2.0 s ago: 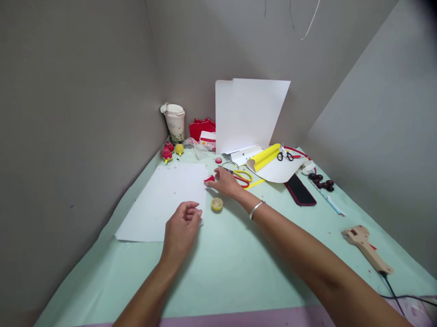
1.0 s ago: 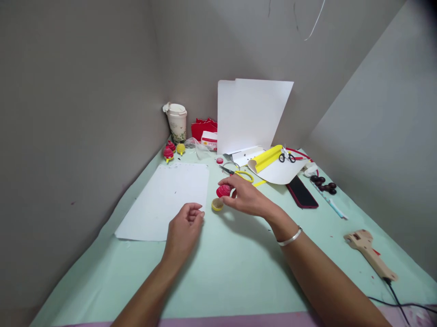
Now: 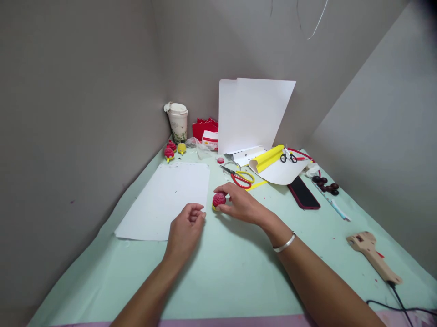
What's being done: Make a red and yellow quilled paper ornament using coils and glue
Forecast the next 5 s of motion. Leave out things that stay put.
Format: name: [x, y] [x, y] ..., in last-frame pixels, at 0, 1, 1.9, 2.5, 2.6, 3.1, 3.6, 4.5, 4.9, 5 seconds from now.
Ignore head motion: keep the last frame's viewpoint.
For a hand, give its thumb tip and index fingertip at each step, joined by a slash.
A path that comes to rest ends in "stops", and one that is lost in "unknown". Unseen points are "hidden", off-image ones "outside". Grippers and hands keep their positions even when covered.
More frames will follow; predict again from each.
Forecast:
left hand: [204, 213]/[203, 211] [204, 213]/[203, 211] [214, 216]/[209, 194] [217, 209]/[211, 193] [215, 210]/[211, 194] [216, 209]/[212, 194] stops

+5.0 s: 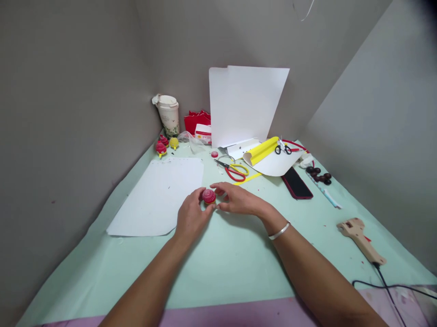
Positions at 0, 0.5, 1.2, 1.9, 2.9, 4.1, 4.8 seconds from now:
red quilled paper dome: [209, 196] [209, 194] [214, 189] [212, 192] [213, 190] [209, 195] [211, 194]
right hand: [217, 208]/[210, 187] [212, 203]/[207, 184] [215, 194]/[212, 184] [214, 197]/[210, 187] [216, 195]/[210, 185] [213, 203]/[204, 189] [213, 203]/[205, 187]

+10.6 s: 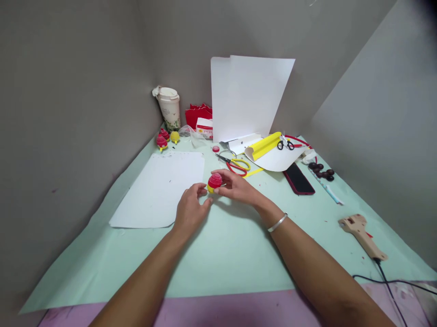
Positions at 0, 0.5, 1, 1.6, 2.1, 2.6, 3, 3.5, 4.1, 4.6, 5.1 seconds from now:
red quilled paper dome: [215, 181] [215, 183] [212, 188] [215, 189] [217, 187] [213, 188] stops
right hand: [215, 192]/[210, 175] [215, 194]/[210, 177] [213, 201]/[206, 182] [216, 199]/[205, 179] [216, 197]/[208, 178] [212, 197]/[207, 181] [210, 199]/[205, 182] [214, 203]/[208, 179] [215, 198]/[209, 178] [214, 197]/[208, 183] [216, 200]/[209, 181]

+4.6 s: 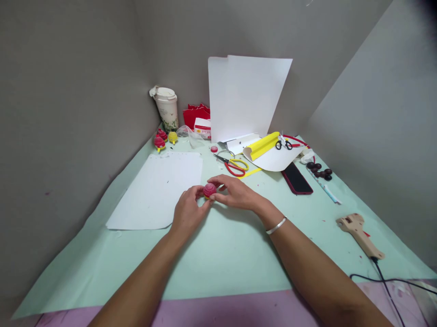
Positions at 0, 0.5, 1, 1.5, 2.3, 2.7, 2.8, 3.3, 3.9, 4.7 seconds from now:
red quilled paper dome: [210, 189] [209, 188] [210, 189] [211, 190] [211, 188] [216, 177] [216, 178] [214, 179] [217, 172] hidden
yellow quilled paper cup: [208, 197] [209, 197] [209, 198] [208, 198] [209, 197] [210, 186] [210, 186] [209, 187] [207, 186] [199, 196]
left hand: [212, 198]/[207, 191] [211, 200]/[206, 190] [211, 200]/[207, 191] [208, 201]/[207, 191] [209, 200]/[206, 190] [212, 193]/[207, 186] [211, 192]/[207, 187] [210, 191]/[208, 189] [210, 191]/[206, 186] [202, 202]/[199, 197]
right hand: [212, 198]/[206, 184] [214, 201]/[207, 182] [214, 200]/[206, 185] [214, 200]/[206, 188] [214, 199]/[207, 186] [216, 188]/[212, 178] [215, 189]/[211, 178] [214, 190]/[210, 179] [216, 183]/[213, 175] [201, 199]/[205, 199]

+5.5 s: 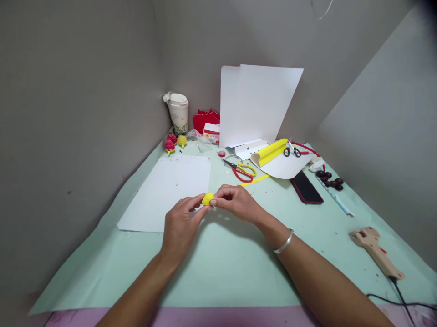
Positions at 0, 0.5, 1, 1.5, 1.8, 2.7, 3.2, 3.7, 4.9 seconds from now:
red quilled paper dome: hidden hidden hidden hidden hidden hidden [225, 195] [228, 186] [218, 198]
yellow quilled paper cup: [208, 199] [209, 198] [210, 199] [211, 201] [212, 201] [214, 202] [213, 200] [213, 200] [215, 207]
left hand: [209, 206]/[208, 197] [209, 205]/[208, 196] [211, 207]/[208, 198] [213, 208]/[210, 198] [213, 208]/[210, 199] [210, 212]/[208, 198] [211, 200]/[205, 192] [215, 203]/[213, 197] [219, 206]/[215, 200]
right hand: [209, 202]/[212, 206] [209, 202]/[210, 205] [211, 203]/[214, 207] [213, 204]/[218, 208] [214, 204]/[219, 208] [220, 199]/[219, 198] [225, 198]/[223, 188] [229, 191]/[226, 184] [219, 205]/[215, 194]

